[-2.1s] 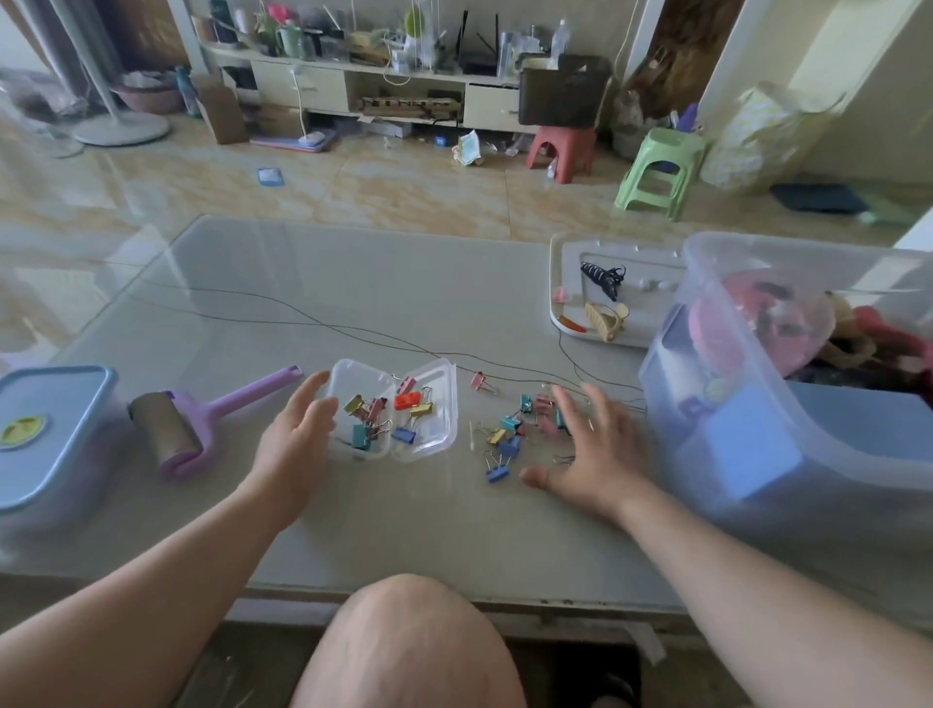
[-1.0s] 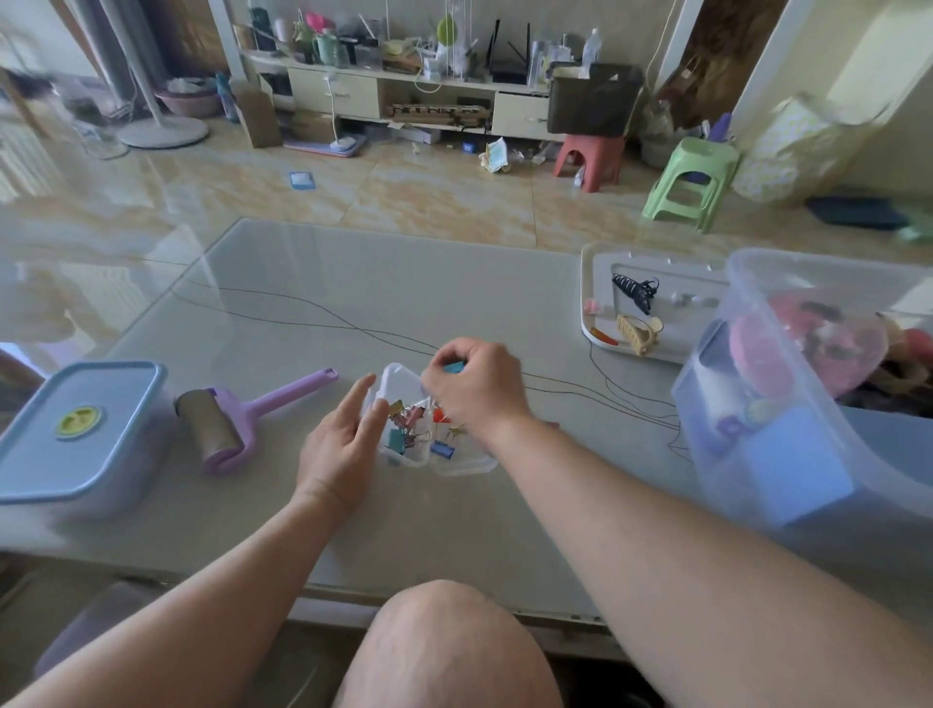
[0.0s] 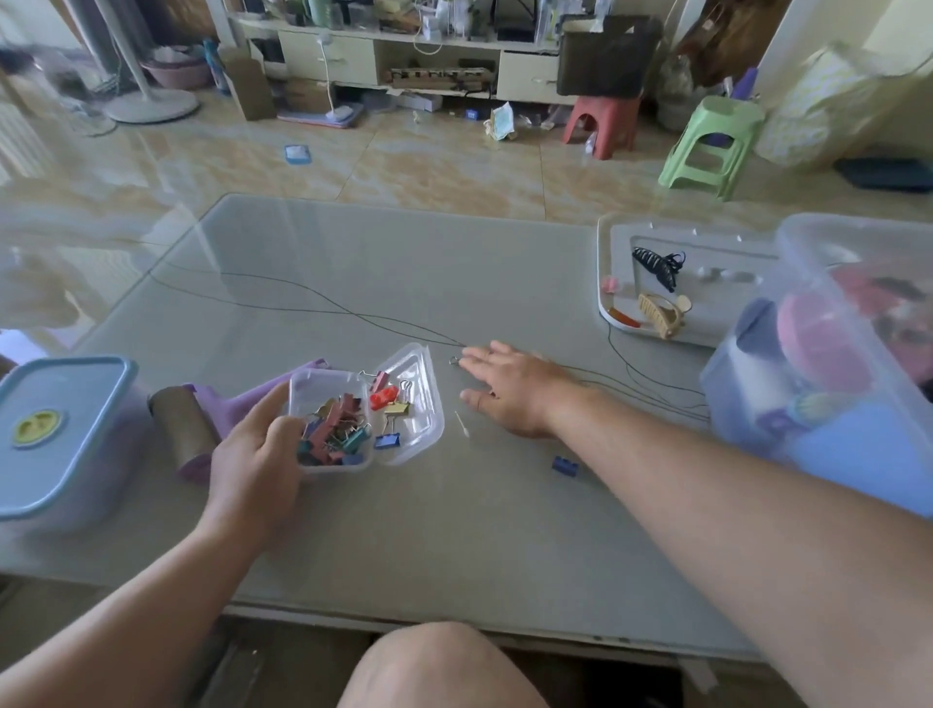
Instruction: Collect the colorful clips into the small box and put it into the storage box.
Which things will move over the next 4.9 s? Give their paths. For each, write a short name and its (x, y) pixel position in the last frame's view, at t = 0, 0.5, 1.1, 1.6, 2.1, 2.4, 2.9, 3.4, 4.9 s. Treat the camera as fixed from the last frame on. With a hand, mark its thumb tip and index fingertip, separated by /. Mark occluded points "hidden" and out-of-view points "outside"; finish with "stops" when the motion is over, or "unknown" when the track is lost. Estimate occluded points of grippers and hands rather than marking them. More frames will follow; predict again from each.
small clear hinged box: (359, 413) (362, 417) (374, 403) (414, 428) (409, 389) (404, 384) (439, 389) (427, 393) (483, 410)
colorful binder clips: (334, 432) (336, 433) (357, 421) (420, 434) (403, 409) (397, 406) (434, 412) (425, 419) (488, 434)
left hand: (291, 429)/(321, 381) (293, 430)/(321, 384) (312, 426)/(316, 367) (404, 442)/(373, 396) (393, 421)/(357, 395) (387, 416)/(350, 390) (431, 425)/(386, 407) (411, 430)/(372, 432) (450, 423)/(463, 388)
right hand: (461, 390)/(460, 354) (463, 453)/(502, 385) (482, 396)/(493, 405) (417, 314)/(439, 352) (551, 343)/(545, 362) (494, 451)/(519, 428) (558, 415)/(543, 418) (514, 374)/(508, 376) (531, 422)/(514, 372)

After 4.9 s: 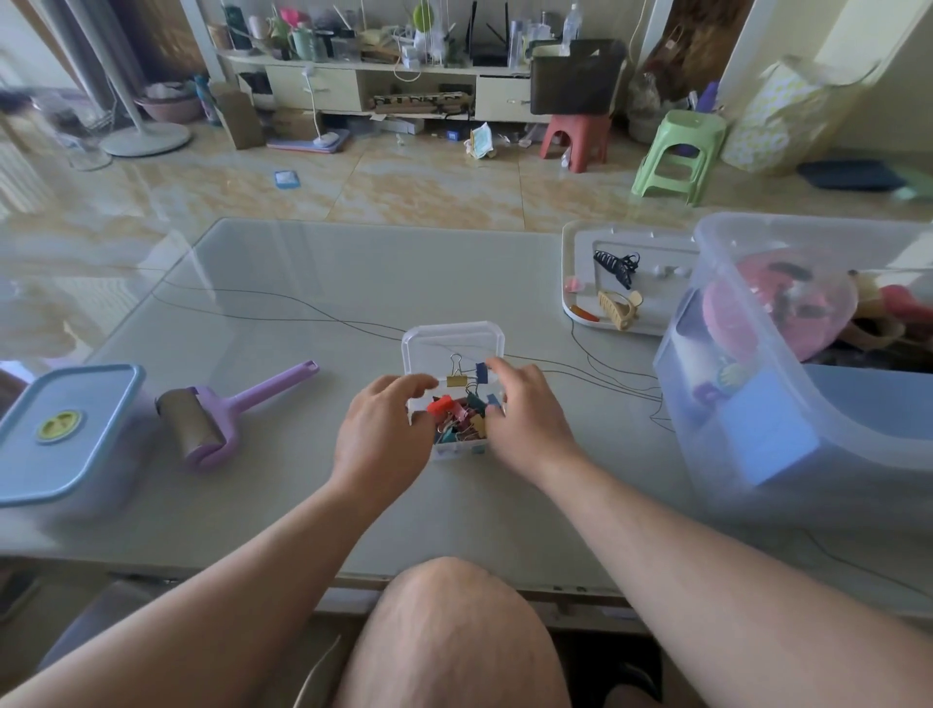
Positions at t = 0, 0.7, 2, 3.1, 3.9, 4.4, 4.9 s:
small clear hinged box: (455, 397) (458, 395) (458, 419) (465, 390) (564, 343) (585, 339) (593, 313)
colorful binder clips: (459, 418) (469, 414) (457, 422) (467, 401) (567, 362) (585, 367) (588, 342)
left hand: (424, 407)/(434, 376) (437, 404)/(450, 389) (459, 451)/(444, 402) (461, 386)/(450, 351) (554, 357)/(547, 254) (588, 334)/(536, 296) (585, 300)/(528, 274)
right hand: (496, 404)/(481, 362) (506, 405)/(484, 395) (466, 448)/(482, 394) (476, 384)/(472, 353) (582, 354)/(565, 281) (593, 340)/(594, 238) (595, 311)/(597, 211)

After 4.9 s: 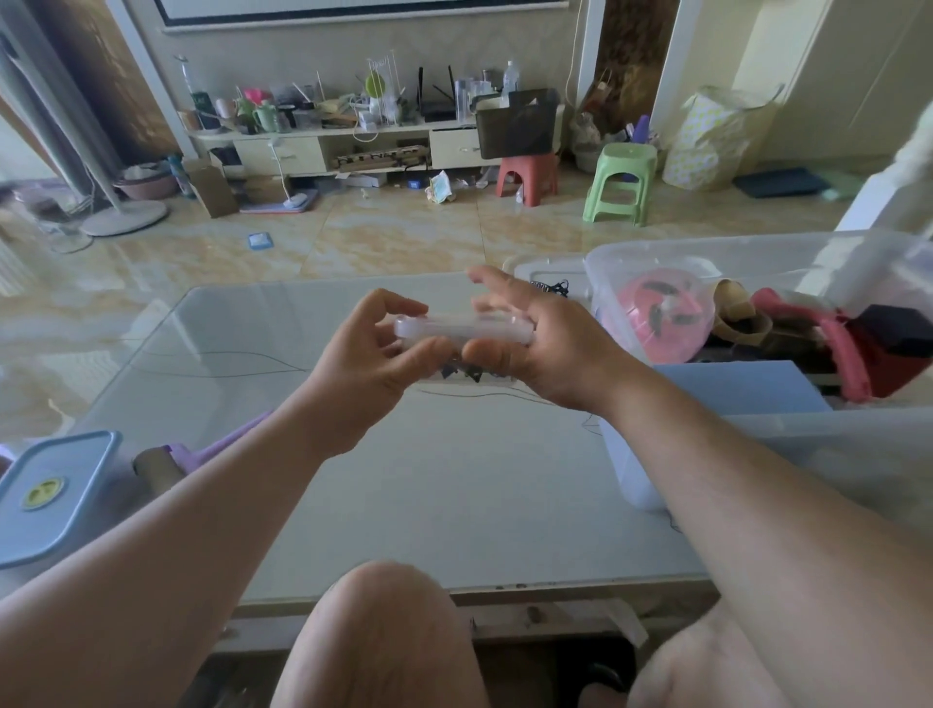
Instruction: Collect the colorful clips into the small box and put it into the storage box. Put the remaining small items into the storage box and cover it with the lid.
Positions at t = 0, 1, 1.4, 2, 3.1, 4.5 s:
small clear hinged box: (465, 345) (921, 371) (869, 319) (765, 307) (756, 319) (756, 319)
colorful binder clips: (465, 368) (911, 378) (844, 351) (760, 316) (749, 312) (749, 312)
white storage box lid with handle: (554, 282) (554, 282) (554, 282) (554, 282) (571, 279) (456, 353)
left hand: (456, 335)/(424, 318) (872, 403)/(871, 373) (829, 303)/(850, 276) (731, 290)/(750, 270) (472, 352)/(480, 314) (377, 372)/(379, 372)
right hand: (459, 343)/(464, 265) outside/(916, 380) (848, 331)/(872, 308) (746, 288)/(783, 281) (492, 304)/(500, 278) (446, 308)/(437, 278)

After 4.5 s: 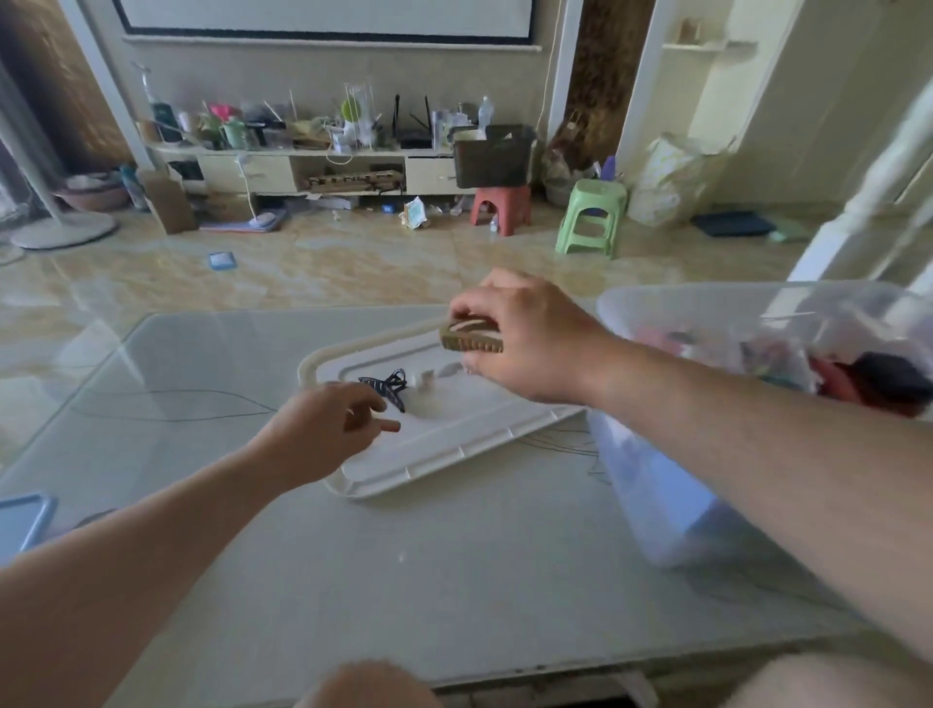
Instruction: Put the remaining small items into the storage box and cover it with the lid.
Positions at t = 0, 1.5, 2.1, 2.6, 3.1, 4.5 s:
black hair claw clip: (386, 387) (386, 387) (373, 391) (732, 268) (750, 313) hidden
beige hair claw clip: (472, 336) (748, 404) stops
small pink clip: hidden (331, 449) (460, 389) (626, 311) hidden hidden
container with blue lid: (20, 526) (20, 526) (20, 526) hidden hidden outside
left hand: (377, 422)/(381, 423) (336, 430)/(339, 406) (351, 429)/(340, 406) (639, 327)/(654, 289) (706, 390)/(738, 371) (63, 568)/outside
right hand: (466, 358)/(454, 324) (434, 375)/(421, 360) (400, 396)/(385, 391) (728, 283)/(716, 271) (773, 344)/(729, 305) (201, 516)/(180, 475)

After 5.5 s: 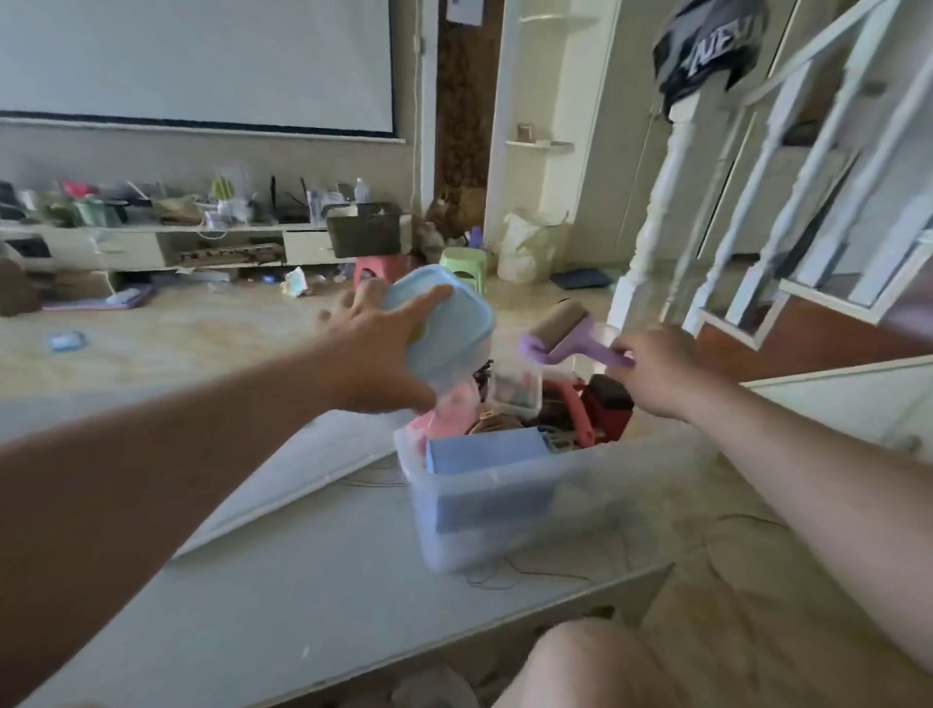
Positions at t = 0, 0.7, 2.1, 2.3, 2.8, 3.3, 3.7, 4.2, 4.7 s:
white storage box lid with handle: (299, 470) (299, 470) (299, 470) (273, 447) (95, 509) (122, 508) (104, 348) (402, 370) (550, 398)
purple lint roller: (569, 336) hidden (535, 374) (535, 374) hidden hidden hidden hidden hidden
container with blue lid: (434, 328) (578, 351) hidden hidden hidden hidden hidden hidden hidden
left hand: (431, 401)/(448, 280) (554, 407)/(586, 319) (142, 518)/(151, 476) (127, 523)/(154, 483) outside outside outside (170, 351)/(190, 384) (415, 380)/(405, 395)
right hand: (605, 368)/(612, 368) (585, 363)/(591, 364) (258, 439)/(272, 413) (283, 485)/(316, 459) (203, 535)/(194, 531) (237, 458)/(285, 426) (304, 305)/(286, 332) (522, 335)/(547, 352) (679, 367)/(692, 385)

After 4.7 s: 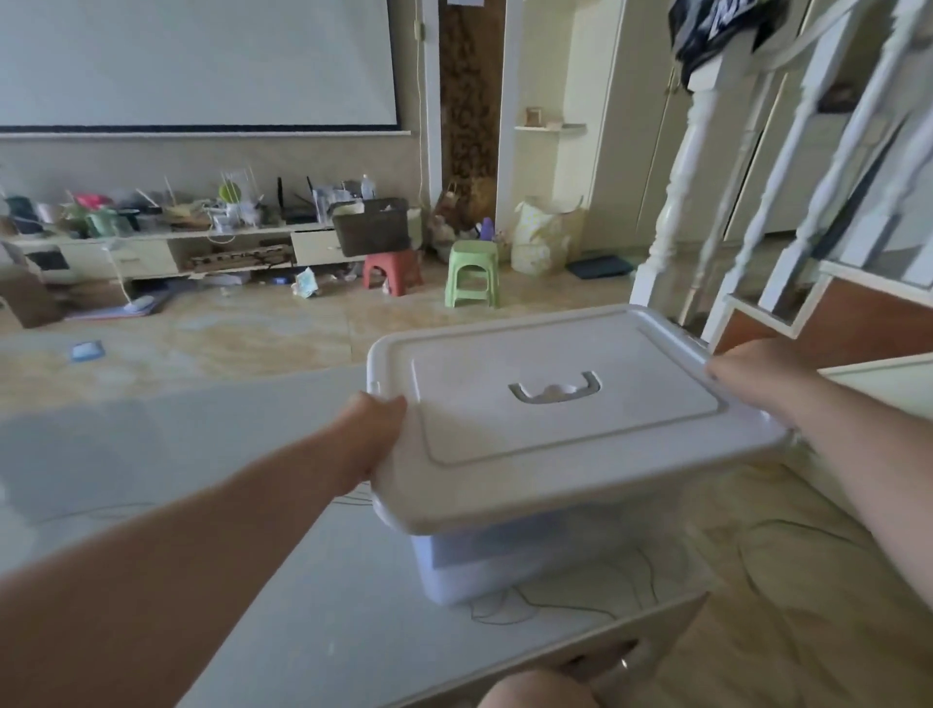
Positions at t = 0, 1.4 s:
large translucent storage box: (561, 511) (276, 498)
white storage box lid with handle: (561, 406) (199, 420)
left hand: (404, 394)/(397, 409) outside
right hand: (709, 370)/(725, 390) (404, 370)/(429, 407)

